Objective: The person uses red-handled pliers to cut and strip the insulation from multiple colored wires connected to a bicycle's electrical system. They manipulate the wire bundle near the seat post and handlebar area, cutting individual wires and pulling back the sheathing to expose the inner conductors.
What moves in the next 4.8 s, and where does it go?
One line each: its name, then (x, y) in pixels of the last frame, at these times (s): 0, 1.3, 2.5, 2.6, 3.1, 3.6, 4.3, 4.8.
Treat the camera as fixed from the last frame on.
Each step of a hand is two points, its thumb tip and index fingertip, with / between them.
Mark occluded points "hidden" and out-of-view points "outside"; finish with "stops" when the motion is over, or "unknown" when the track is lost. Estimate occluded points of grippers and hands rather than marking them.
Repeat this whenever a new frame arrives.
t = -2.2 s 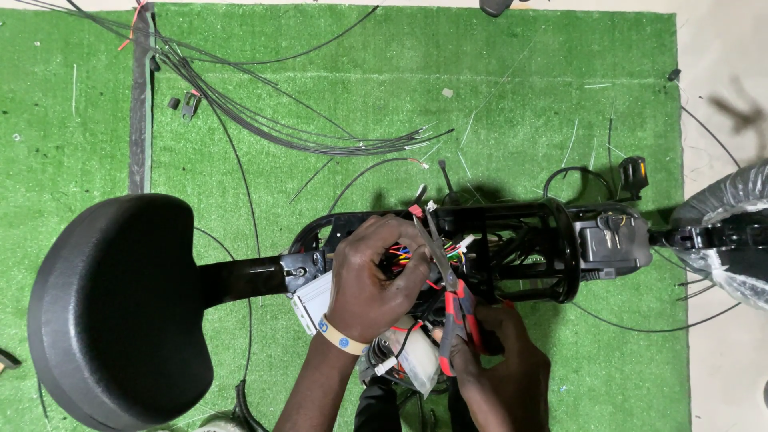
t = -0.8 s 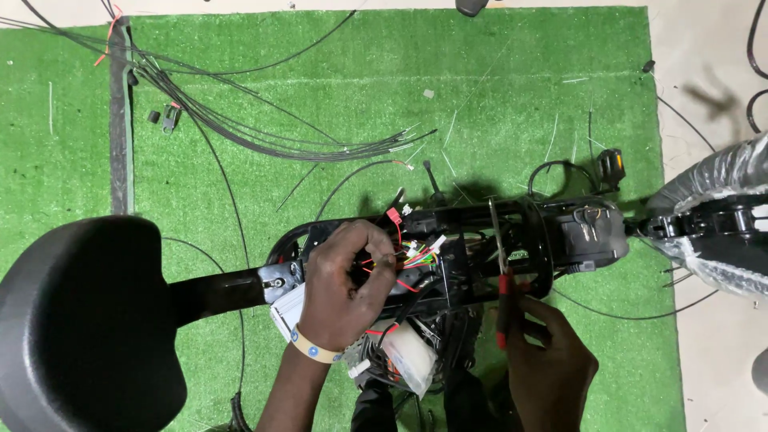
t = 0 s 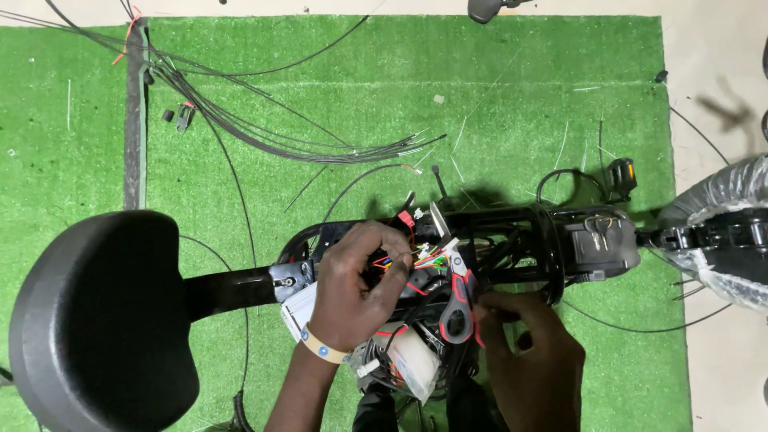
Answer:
red and grey handled scissors: (457, 269) (457, 269) (457, 269) (457, 269) (463, 268) (467, 287) (566, 343) (631, 276)
left hand: (401, 258)/(406, 259) (398, 253)/(404, 252) (385, 247)/(416, 233) (394, 238)/(415, 227) (425, 242)/(429, 206) (482, 244)/(481, 217) (505, 296)/(513, 252) (485, 225)/(468, 229)
right hand: (480, 311)/(479, 302) (419, 254)/(415, 250) (488, 285)/(487, 270) (496, 292)/(496, 285) (480, 316)/(496, 302) (489, 335)/(507, 312) (531, 378)/(541, 348) (599, 311)/(614, 266)

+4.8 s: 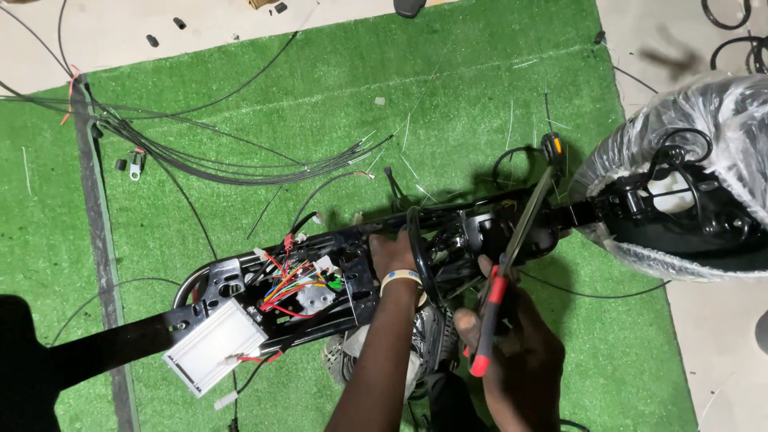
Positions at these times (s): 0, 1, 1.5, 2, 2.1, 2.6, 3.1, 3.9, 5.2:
red and grey handled scissors: (500, 274) (517, 263) (457, 316) (406, 291) (404, 291) (433, 303) (507, 320) (504, 275) (448, 288)
black cable harness with red and white plugs: (420, 252) (386, 273) (359, 306) (356, 326) (356, 326) (381, 344) (436, 340) (426, 289) (379, 299)
left hand: (404, 232)/(394, 238) (402, 297)/(377, 249) (370, 319)/(359, 305) (370, 334)/(334, 331) (369, 334)/(330, 330) (378, 348)/(393, 323) (408, 343)/(419, 309) (410, 262)/(411, 245) (395, 311)/(394, 295)
right hand: (463, 316)/(482, 267) (474, 304)/(491, 269) (429, 367)/(442, 318) (378, 341)/(400, 285) (374, 338)/(396, 285) (395, 356)/(415, 313) (452, 346)/(476, 312) (456, 300)/(471, 274) (406, 333)/(428, 291)

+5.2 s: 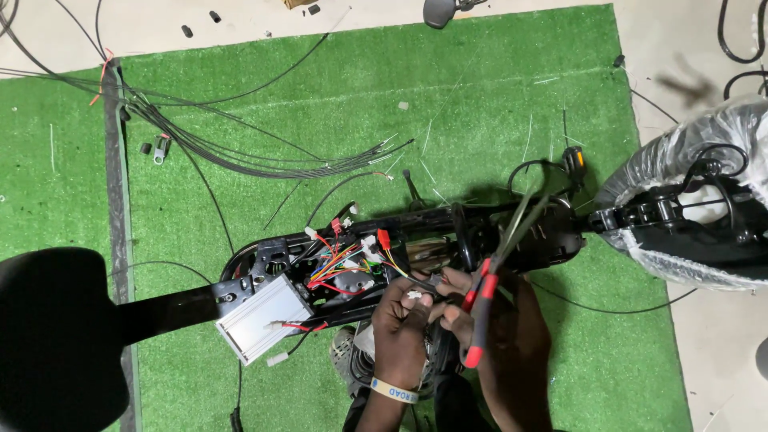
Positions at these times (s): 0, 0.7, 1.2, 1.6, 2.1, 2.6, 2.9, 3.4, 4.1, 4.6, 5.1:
red and grey handled scissors: (490, 271) (477, 341) (480, 336) (502, 292) (417, 260) (465, 258) (481, 337) (409, 344) (427, 312) (439, 310) (425, 343)
black cable harness with red and white plugs: (418, 281) (412, 272) (403, 261) (407, 269) (403, 283) (409, 282) (411, 272) (406, 230) (427, 229) (439, 229) (401, 241)
left hand: (429, 295)/(428, 280) (417, 283)/(413, 301) (408, 269)/(406, 281) (412, 279)/(425, 263) (412, 297)/(402, 245) (415, 282)/(416, 274) (405, 284)/(421, 270) (406, 233)/(405, 237) (390, 234)/(408, 217) (400, 234)/(410, 211) (393, 275)/(399, 271)
right hand: (448, 310)/(469, 274) (470, 387)/(458, 358) (455, 379)/(466, 340) (464, 330)/(497, 291) (430, 310)/(434, 269) (454, 292)/(475, 274) (464, 372)/(478, 335) (402, 393)/(412, 358) (416, 350)/(424, 326) (441, 345)/(430, 327) (436, 386)/(435, 361)

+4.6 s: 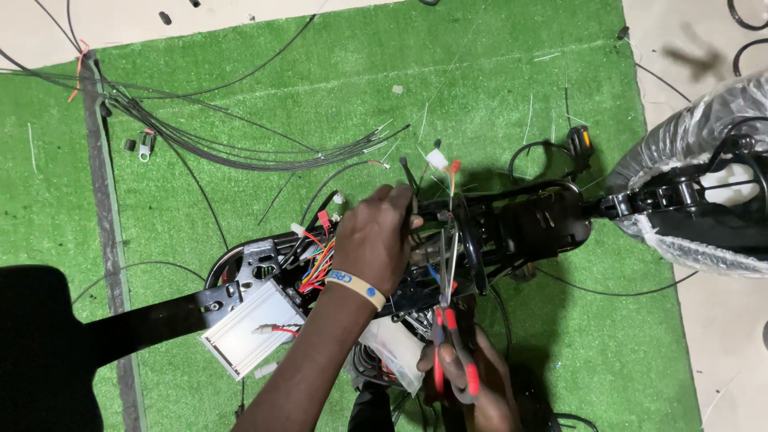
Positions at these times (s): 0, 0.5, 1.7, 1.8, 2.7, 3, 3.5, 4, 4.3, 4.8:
red and grey handled scissors: (444, 307) (429, 338) (410, 306) (411, 307) (436, 335) (482, 310) (431, 263) (455, 285) (543, 280) (546, 281)
black cable harness with red and white plugs: (442, 222) (401, 237) (398, 230) (400, 230) (404, 235) (404, 244) (407, 261) (410, 272) (426, 256) (448, 235)
left hand: (399, 229)/(410, 204) (393, 275)/(400, 270) (385, 271)/(388, 273) (385, 272)/(390, 275) (377, 289)/(376, 282) (415, 329)/(417, 326) (393, 325)/(394, 325) (395, 306)/(400, 297) (434, 311)/(431, 287) (451, 259)/(450, 256)
right hand: (448, 347)/(435, 326) (442, 382)/(441, 357) (430, 327)/(423, 309) (434, 314)/(430, 308) (448, 345)/(436, 347) (455, 365)/(469, 328) (413, 312)/(433, 270) (439, 315)/(460, 282) (487, 300)/(528, 283) (496, 308)/(530, 284)

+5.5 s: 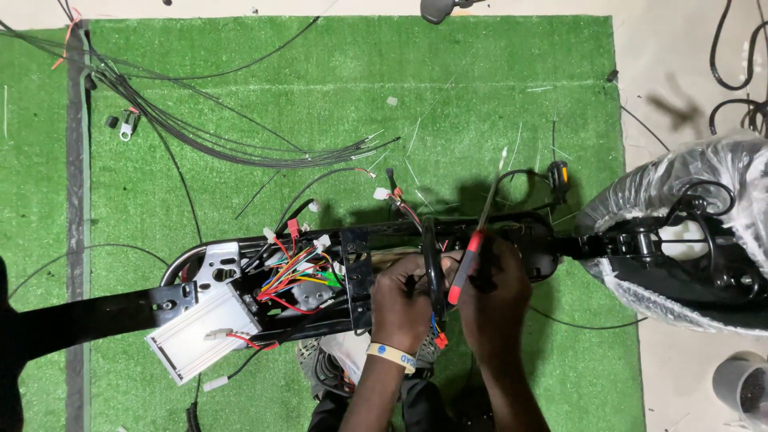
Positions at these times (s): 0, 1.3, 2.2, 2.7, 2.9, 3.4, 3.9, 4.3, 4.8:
red and grey handled scissors: (478, 233) (498, 227) (497, 235) (506, 256) (484, 289) (474, 317) (472, 298) (480, 284) (497, 236)
left hand: (424, 288)/(448, 264) (451, 256)/(450, 256) (451, 262)/(450, 261) (446, 268)/(449, 263) (446, 265)/(449, 257) (429, 273)/(450, 255) (450, 268)/(454, 263) (442, 265)/(451, 256) (454, 272)/(458, 263)
right hand: (473, 262)/(472, 245) (461, 260)/(484, 233) (464, 271)/(481, 245) (471, 290)/(494, 264) (465, 330)/(482, 306) (456, 364)/(479, 336) (465, 344)/(485, 309) (459, 320)/(484, 301) (463, 267)/(482, 246)

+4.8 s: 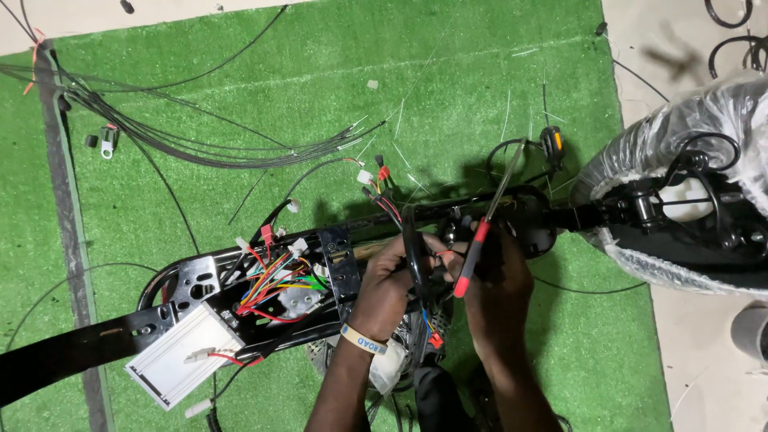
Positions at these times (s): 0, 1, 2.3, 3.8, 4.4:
red and grey handled scissors: (485, 221) (464, 259) (455, 284) stops
left hand: (441, 265)/(444, 255) (419, 254)/(428, 248) (416, 264)/(430, 249) (409, 268)/(427, 249) (409, 268)/(427, 245)
right hand: (451, 257)/(470, 232) (442, 302)/(475, 266) (460, 332)/(471, 292) (465, 333)/(474, 292) (467, 329)/(475, 294)

